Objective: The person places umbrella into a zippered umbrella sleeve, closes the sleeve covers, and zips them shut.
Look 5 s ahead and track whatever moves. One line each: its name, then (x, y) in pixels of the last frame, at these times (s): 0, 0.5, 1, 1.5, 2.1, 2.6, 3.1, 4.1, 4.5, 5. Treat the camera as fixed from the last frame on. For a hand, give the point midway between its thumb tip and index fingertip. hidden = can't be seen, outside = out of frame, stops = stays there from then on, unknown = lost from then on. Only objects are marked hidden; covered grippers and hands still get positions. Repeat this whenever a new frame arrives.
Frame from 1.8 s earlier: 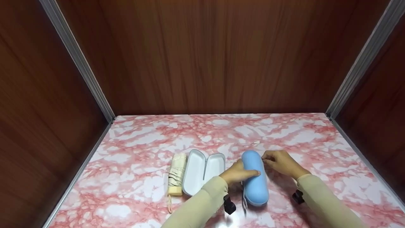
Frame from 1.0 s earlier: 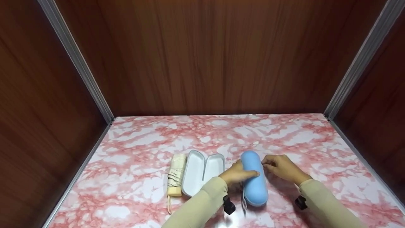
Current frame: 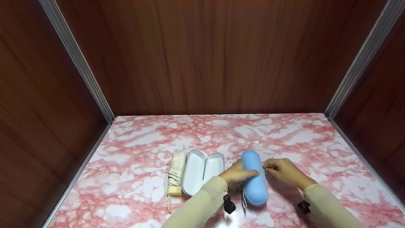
right hand: (267, 168) (267, 171) (268, 175) (268, 177) (269, 182) (271, 186) (272, 189) stops

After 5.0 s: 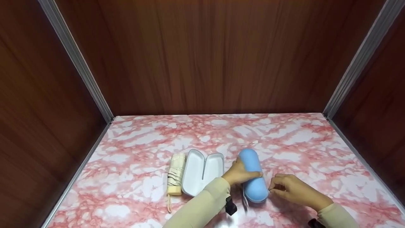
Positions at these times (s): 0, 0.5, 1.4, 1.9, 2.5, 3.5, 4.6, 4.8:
right hand: (273, 190) (274, 192) (270, 194) (274, 195) (272, 203) (270, 179) (260, 159) (258, 160)

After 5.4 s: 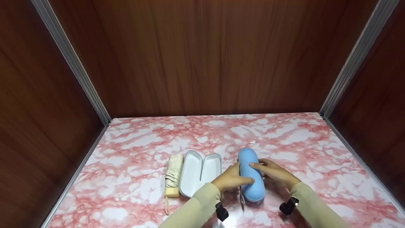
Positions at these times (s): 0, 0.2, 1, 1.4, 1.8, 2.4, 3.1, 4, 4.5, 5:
left hand: (255, 169) (250, 174) (262, 197) (264, 197) (265, 199) (262, 203) (255, 203) (252, 203) (247, 203) (250, 202)

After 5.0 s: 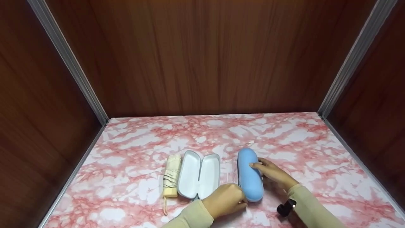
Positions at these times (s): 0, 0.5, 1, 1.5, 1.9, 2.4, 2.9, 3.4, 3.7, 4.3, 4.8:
left hand: (249, 202) (246, 197) (243, 196) (241, 190) (239, 187) (238, 185) (238, 184) (238, 184) (238, 184) (239, 189) (234, 189)

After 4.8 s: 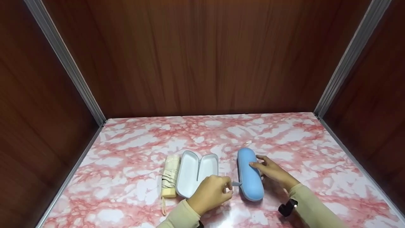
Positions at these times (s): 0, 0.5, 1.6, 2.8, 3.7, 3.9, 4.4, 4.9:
left hand: (233, 188) (222, 186) (192, 166) (185, 164) (184, 166) (185, 167) (187, 171) (188, 174)
right hand: (256, 157) (256, 155) (232, 153) (219, 159) (218, 163) (217, 162) (215, 162) (212, 164)

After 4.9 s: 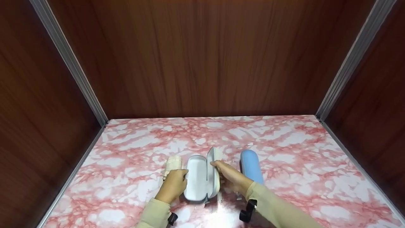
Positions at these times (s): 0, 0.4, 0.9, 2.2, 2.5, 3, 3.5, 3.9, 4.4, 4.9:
folded cream and yellow umbrella: (172, 177) (172, 177) (172, 177) (176, 176) (175, 176) (178, 168) (190, 173) (195, 175) stops
left hand: (189, 175) (186, 169) (176, 176) (181, 173) (177, 168) (178, 160) (191, 164) (195, 166) (198, 166) (197, 169)

